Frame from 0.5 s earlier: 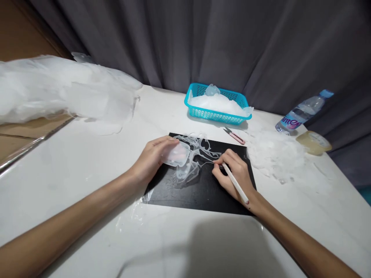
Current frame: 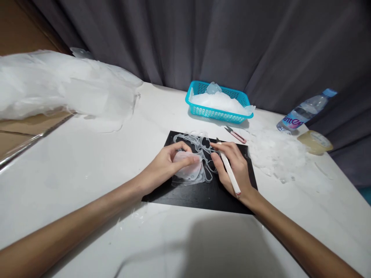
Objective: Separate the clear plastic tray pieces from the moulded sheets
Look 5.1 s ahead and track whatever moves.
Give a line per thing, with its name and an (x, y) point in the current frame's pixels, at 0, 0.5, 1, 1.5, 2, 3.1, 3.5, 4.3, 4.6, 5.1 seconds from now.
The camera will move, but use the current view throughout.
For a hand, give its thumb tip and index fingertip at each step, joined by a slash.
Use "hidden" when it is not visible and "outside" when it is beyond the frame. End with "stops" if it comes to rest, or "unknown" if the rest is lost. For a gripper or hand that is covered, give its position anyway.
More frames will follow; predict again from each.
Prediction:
white craft knife: (229, 169) (228, 178) (227, 182) (226, 189) (228, 177) (229, 191) (229, 190) (230, 192) (244, 164) (246, 121)
clear plastic tray piece: (187, 164) (187, 169) (188, 173) (188, 169) (188, 164) (194, 165) (200, 166) (203, 164) (214, 149) (240, 97)
clear plastic tray piece: (191, 177) (191, 177) (191, 177) (191, 177) (191, 177) (191, 177) (191, 177) (191, 177) (191, 177) (200, 170)
left hand: (200, 157)/(190, 160) (199, 162)/(187, 163) (203, 165)/(201, 164) (190, 152)/(183, 157) (195, 154)/(190, 159) (195, 165)/(196, 164) (192, 165)/(197, 163) (196, 171)/(199, 170) (195, 173)/(204, 161) (193, 174)/(203, 165)
right hand: (217, 155)/(210, 146) (201, 169)/(200, 170) (202, 170)/(202, 173) (206, 171)/(205, 178) (214, 162)/(209, 160) (207, 172)/(204, 172) (211, 170)/(206, 166) (212, 172)/(209, 171) (227, 142)/(227, 142) (232, 107)/(229, 114)

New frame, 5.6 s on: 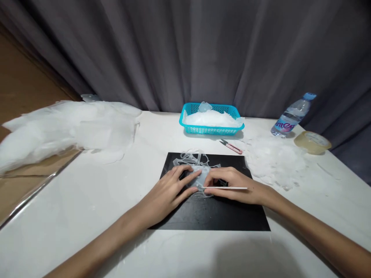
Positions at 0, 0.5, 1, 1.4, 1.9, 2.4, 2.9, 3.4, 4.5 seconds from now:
white craft knife: (225, 188) (223, 195) (221, 199) (221, 212) (222, 218) (226, 216) (228, 225) (218, 224) (229, 200)
clear plastic tray piece: (200, 178) (192, 183) (187, 189) (187, 189) (188, 189) (186, 191) (186, 191) (184, 191) (187, 176)
left hand: (195, 189)/(203, 171) (190, 196)/(197, 180) (187, 199)/(192, 184) (186, 199)/(192, 185) (187, 200)/(193, 185) (188, 200)/(194, 185) (187, 200)/(194, 184) (188, 200)/(196, 182) (192, 187)/(190, 202)
right hand: (207, 192)/(207, 193) (203, 198)/(199, 198) (199, 203)/(195, 201) (199, 208)/(194, 208) (196, 205)/(193, 206) (200, 204)/(199, 208) (201, 203)/(202, 210) (196, 204)/(190, 197) (205, 183)/(197, 180)

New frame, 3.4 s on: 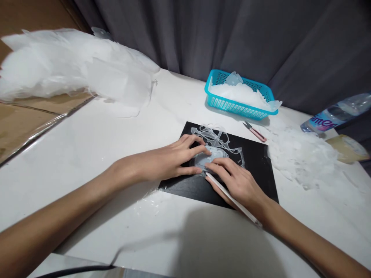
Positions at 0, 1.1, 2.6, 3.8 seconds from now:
white craft knife: (233, 200) (254, 180) (249, 178) (237, 194)
clear plastic tray piece: (210, 160) (215, 146) (210, 149) (212, 153)
left hand: (203, 170)/(213, 156) (210, 159)/(206, 173) (212, 147)/(211, 154) (220, 143)/(215, 144)
right hand: (210, 176)/(205, 169) (227, 157)/(218, 153) (221, 155)/(223, 151) (210, 174)/(210, 159)

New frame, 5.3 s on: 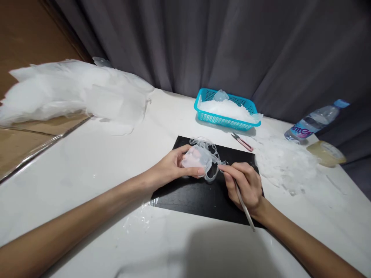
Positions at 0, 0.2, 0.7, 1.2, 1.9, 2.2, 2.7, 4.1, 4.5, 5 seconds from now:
white craft knife: (243, 202) (226, 199) (236, 194) (251, 179) (223, 192) (223, 192) (219, 193) (242, 162) (233, 183) (231, 172)
clear plastic tray piece: (196, 161) (197, 162) (196, 165) (193, 167) (193, 171) (191, 174) (190, 177) (184, 189) (190, 191) (195, 187)
tangle of clear plastic trimmings: (209, 154) (210, 154) (208, 153) (211, 156) (207, 154) (207, 156) (208, 159) (216, 156) (213, 158) (211, 155)
left hand: (208, 173)/(202, 158) (209, 174)/(201, 161) (206, 181)/(201, 172) (205, 167)/(204, 172) (207, 175)/(199, 173) (206, 181)/(197, 178) (203, 184)/(194, 182) (196, 202)/(190, 200) (202, 199)/(202, 201) (203, 200)/(213, 194)
right hand: (228, 175)/(220, 168) (206, 184)/(212, 176) (220, 164)/(220, 167) (232, 153)/(229, 156) (206, 180)/(203, 170) (207, 178)/(207, 178) (208, 179)/(208, 182) (233, 152)/(235, 156) (223, 163)/(224, 155) (228, 158)/(224, 159)

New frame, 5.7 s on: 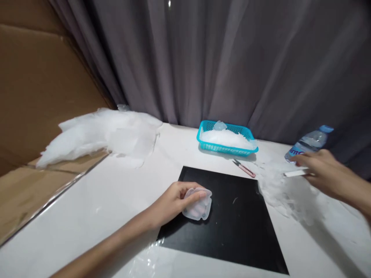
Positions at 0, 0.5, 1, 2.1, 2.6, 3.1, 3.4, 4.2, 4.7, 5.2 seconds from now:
white craft knife: (297, 173) (265, 166) (238, 189) (229, 201) (221, 229) (258, 203) (290, 181) (221, 216) (256, 192) (225, 200)
translucent moulded plastic sheet: (133, 144) (133, 144) (133, 144) (114, 154) (198, 195) (215, 187) (225, 193) (184, 201) (202, 212) (204, 213)
dimpled clear plastic tray piece: hidden hidden hidden hidden hidden hidden (187, 177) (176, 158) (182, 168) (153, 172)
left hand: (206, 192)/(209, 196) (202, 116)/(201, 112) (157, 134)/(148, 128) (88, 101)/(110, 107) (203, 168)/(205, 165) (181, 147)/(205, 162) (198, 181)/(201, 179) (185, 165)/(180, 162) (188, 172)/(184, 169) (157, 183)/(156, 169)
right hand: (295, 167)/(290, 163) (257, 158)/(260, 159) (233, 174)/(233, 176) (220, 186)/(222, 179) (214, 211)/(220, 182) unknown

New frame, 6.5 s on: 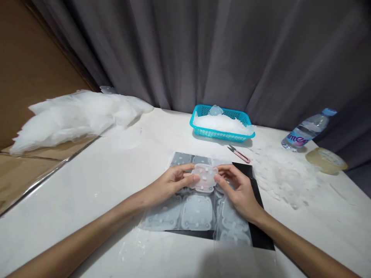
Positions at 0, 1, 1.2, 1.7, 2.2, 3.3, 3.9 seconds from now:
dimpled clear plastic tray piece: (203, 178) (203, 191) (203, 191) (205, 196) (207, 199) (213, 195) (211, 202)
left hand: (201, 177)/(208, 173) (205, 186)/(208, 184) (203, 187)/(205, 186) (203, 191)/(210, 187) (206, 195)/(213, 192) (202, 196)/(214, 194) (204, 198)/(215, 197)
right hand: (216, 177)/(214, 172) (217, 185)/(212, 180) (216, 184)/(210, 184) (215, 190)/(212, 190) (215, 193)/(214, 197) (223, 191)/(219, 194) (218, 198)/(214, 204)

